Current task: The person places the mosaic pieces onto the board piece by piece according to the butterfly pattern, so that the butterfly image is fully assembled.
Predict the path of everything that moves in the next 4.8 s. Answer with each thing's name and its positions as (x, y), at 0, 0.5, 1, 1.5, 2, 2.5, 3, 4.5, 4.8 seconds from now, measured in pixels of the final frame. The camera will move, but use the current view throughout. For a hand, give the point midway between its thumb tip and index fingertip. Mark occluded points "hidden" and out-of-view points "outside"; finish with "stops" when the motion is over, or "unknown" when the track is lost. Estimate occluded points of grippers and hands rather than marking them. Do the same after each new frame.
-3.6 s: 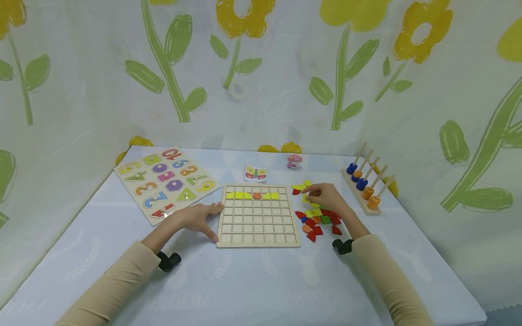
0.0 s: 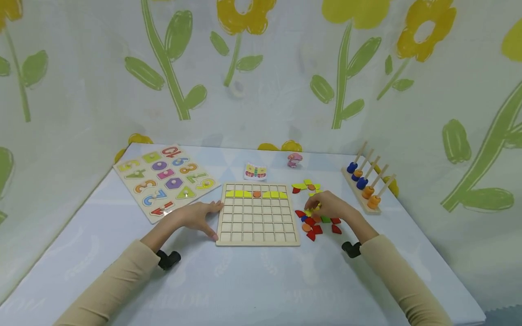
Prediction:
yellow square mosaic piece: (309, 213) (310, 211) (295, 202) (260, 202) (236, 204) (229, 200) stops
right hand: (307, 214) (307, 213) (292, 201) (258, 200) (233, 200) (227, 197) (227, 200) (302, 185) (321, 195)

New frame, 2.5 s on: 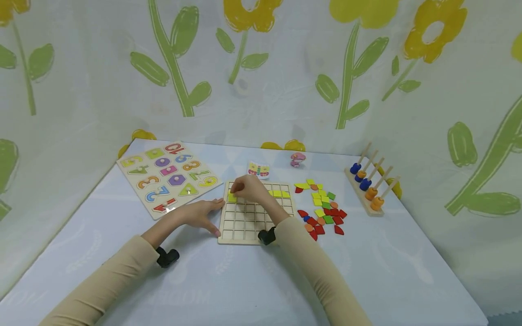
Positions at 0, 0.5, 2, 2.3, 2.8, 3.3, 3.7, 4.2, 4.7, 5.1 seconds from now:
orange round mosaic piece: (334, 205) (334, 205) (334, 205) (334, 205) (334, 205) (333, 205) (333, 204) (332, 193) (307, 184) (272, 193)
right hand: (230, 195) (230, 198) (306, 185) (324, 195) (331, 204) (330, 204) (331, 204) (330, 191) (306, 182) (270, 192)

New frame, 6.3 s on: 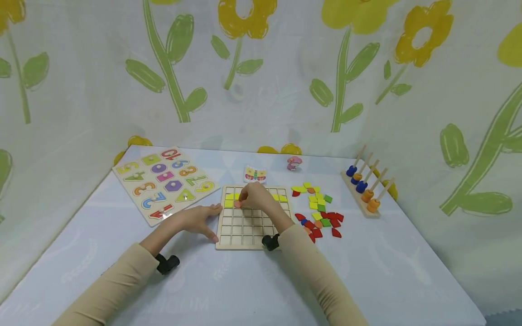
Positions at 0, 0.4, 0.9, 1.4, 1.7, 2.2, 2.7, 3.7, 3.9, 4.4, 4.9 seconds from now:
yellow square mosaic piece: (313, 206) (313, 206) (313, 206) (313, 206) (313, 206) (313, 206) (313, 204) (300, 201) (289, 203) (261, 207) (248, 204)
right hand: (236, 204) (236, 206) (246, 207) (278, 207) (295, 208) (311, 206) (311, 206) (297, 200) (287, 200) (258, 204) (246, 201)

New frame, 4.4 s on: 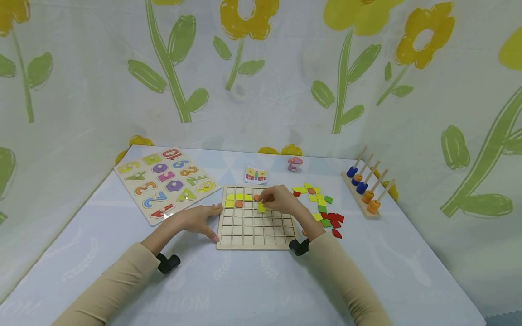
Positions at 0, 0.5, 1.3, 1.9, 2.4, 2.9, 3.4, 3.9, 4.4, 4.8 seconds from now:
yellow square mosaic piece: (262, 207) (248, 204) stops
green square mosaic piece: (322, 209) (322, 209) (322, 209) (322, 209) (322, 209) (322, 208) (322, 208) (322, 208) (288, 196) (263, 200)
right hand: (259, 205) (247, 202) (248, 205) (273, 207) (304, 211) (320, 209) (320, 209) (319, 209) (288, 195) (262, 199)

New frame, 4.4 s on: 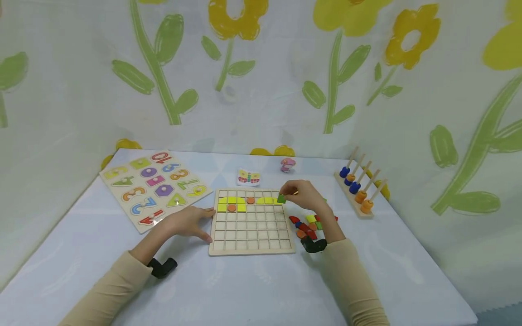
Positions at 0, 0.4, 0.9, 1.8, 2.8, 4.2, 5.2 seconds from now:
green square mosaic piece: (281, 198) (256, 203) (252, 207) stops
yellow square mosaic piece: (307, 200) (307, 200) (307, 200) (307, 200) (307, 200) (302, 195) (264, 206)
right hand: (281, 197) (255, 201) (250, 203) (251, 207) (303, 196) (300, 193) (263, 204)

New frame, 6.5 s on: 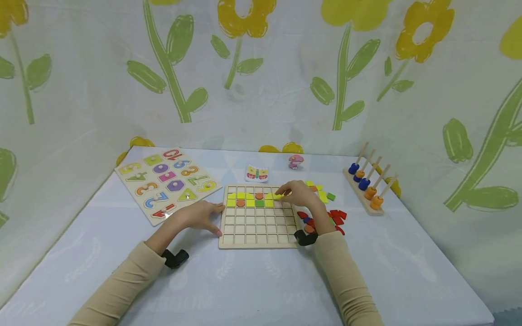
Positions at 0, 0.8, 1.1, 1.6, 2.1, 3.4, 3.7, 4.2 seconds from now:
orange round mosaic piece: (313, 188) (313, 188) (313, 189) (310, 193) (308, 196) (279, 201) stops
right hand: (277, 198) (309, 189) (310, 193) (308, 196) (306, 197) (277, 200) stops

